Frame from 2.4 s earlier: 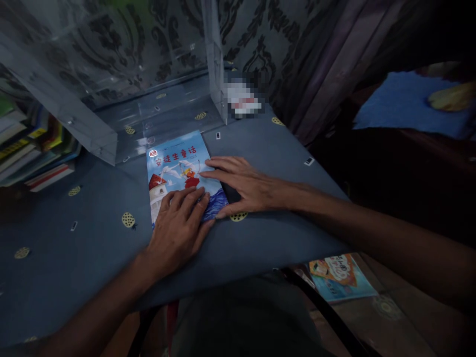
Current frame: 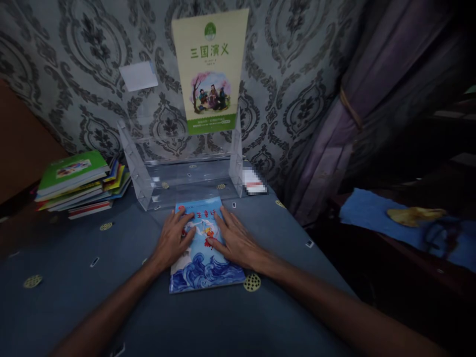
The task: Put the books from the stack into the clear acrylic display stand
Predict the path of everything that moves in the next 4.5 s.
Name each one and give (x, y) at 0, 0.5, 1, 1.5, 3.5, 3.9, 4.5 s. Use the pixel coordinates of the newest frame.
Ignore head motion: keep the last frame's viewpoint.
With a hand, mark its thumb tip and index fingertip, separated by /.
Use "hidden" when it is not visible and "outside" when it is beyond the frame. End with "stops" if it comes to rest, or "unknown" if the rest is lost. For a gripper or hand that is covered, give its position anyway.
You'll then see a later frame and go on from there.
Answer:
blue fairy tale book: (204, 241) (205, 241) (209, 234) (214, 226) (208, 239) (207, 228) (199, 217)
left hand: (193, 226)/(193, 214) (185, 216)/(186, 214) (181, 205)/(185, 206) (179, 194)/(195, 196) (182, 250)/(177, 231) (177, 249)/(182, 235) (177, 235)/(176, 227)
right hand: (206, 240)/(212, 213) (208, 236)/(212, 211) (219, 208)/(214, 206) (233, 204)/(223, 195) (234, 243)/(227, 219) (237, 224)/(223, 198) (237, 223)/(229, 213)

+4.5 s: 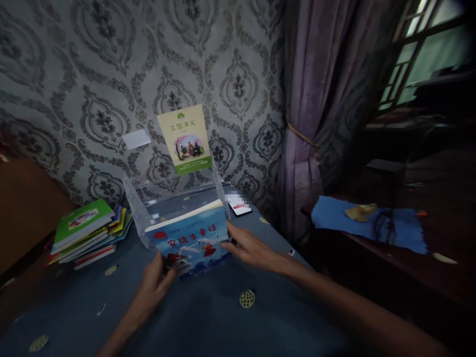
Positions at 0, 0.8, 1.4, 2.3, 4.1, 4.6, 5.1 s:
blue fairy tale book: (192, 243) (196, 216) (196, 179) (179, 113) (186, 134) (187, 141) (188, 143)
left hand: (176, 262)/(175, 257) (180, 232)/(180, 223) (175, 197)/(176, 188) (164, 126)/(163, 125) (172, 139)/(169, 138) (174, 146)/(171, 137) (175, 147)/(171, 142)
right hand: (222, 243)/(216, 235) (220, 217)/(216, 211) (216, 183)/(212, 177) (198, 123)/(195, 110) (200, 139)/(202, 131) (204, 144)/(202, 142) (206, 146)/(201, 144)

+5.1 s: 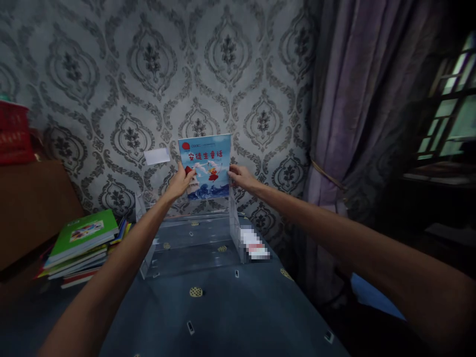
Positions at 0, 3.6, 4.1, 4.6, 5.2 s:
left hand: (194, 171)/(189, 165) (189, 166)/(187, 166) (192, 168)/(185, 166) (192, 171)/(184, 168) (163, 215)/(158, 205)
right hand: (225, 174)/(220, 171) (218, 168)/(220, 165) (226, 162)/(222, 173) (227, 164)/(223, 175) (225, 230)/(218, 225)

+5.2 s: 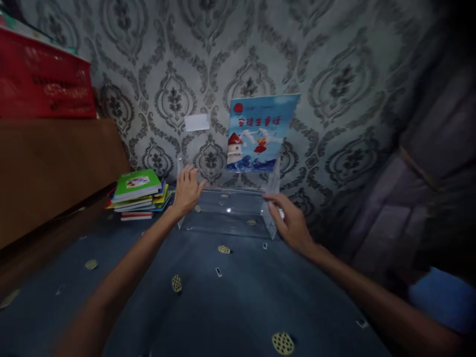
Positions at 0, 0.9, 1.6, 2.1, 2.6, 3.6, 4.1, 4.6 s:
bright green book: (138, 183) (137, 186) (136, 195) (140, 204) (138, 191) (134, 173) (141, 198) (142, 206)
left hand: (203, 181)/(198, 170) (157, 193)/(143, 183) (141, 210)/(142, 198) (146, 228)/(146, 209) (149, 200)/(142, 190) (122, 181)/(124, 179) (124, 220)/(133, 202) (133, 211)/(127, 208)
right hand: (269, 203)/(260, 198) (237, 260)/(228, 259) (236, 261)/(228, 260) (236, 261)/(228, 262) (237, 262)/(228, 262) stops

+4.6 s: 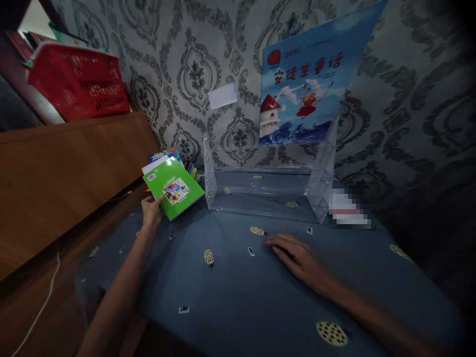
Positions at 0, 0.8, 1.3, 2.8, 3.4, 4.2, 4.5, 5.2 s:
bright green book: (174, 188) (172, 218) hidden (219, 241) (261, 246) (260, 248) (260, 248) (271, 296)
left hand: (167, 194)/(162, 190) (157, 225)/(159, 219) unknown
right hand: (272, 247)/(262, 247) (272, 247)/(262, 248) (272, 247)/(261, 249) (278, 243)/(265, 237) (262, 256)/(252, 245) (273, 236)/(276, 223) (277, 235)/(279, 224) (319, 338)/(324, 314)

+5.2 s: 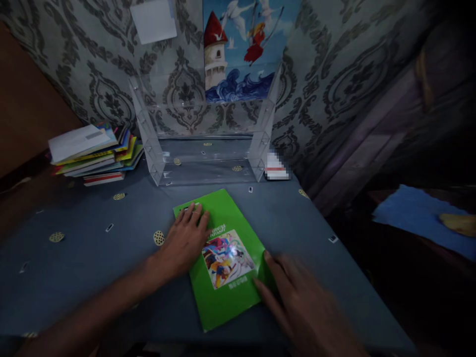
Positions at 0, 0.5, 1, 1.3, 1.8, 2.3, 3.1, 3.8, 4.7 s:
bright green book: (222, 255) (218, 233) (220, 223) (220, 222) (222, 224) (221, 224) (223, 220) (222, 221) (220, 226)
left hand: (208, 229)/(209, 214) (214, 209)/(220, 200) (215, 198)/(222, 191) (214, 197)/(220, 190) (202, 194)/(211, 190) (203, 194)/(210, 189) (242, 239)/(250, 227) (248, 269)/(264, 258) (249, 276)/(261, 260)
right hand: (258, 277)/(260, 254) (250, 279)/(247, 254) (251, 258)/(247, 236) (244, 240)/(242, 225) (208, 205)/(206, 189) (227, 194)/(226, 184) (233, 188)/(224, 181) (232, 190)/(225, 183) (228, 193)/(222, 187)

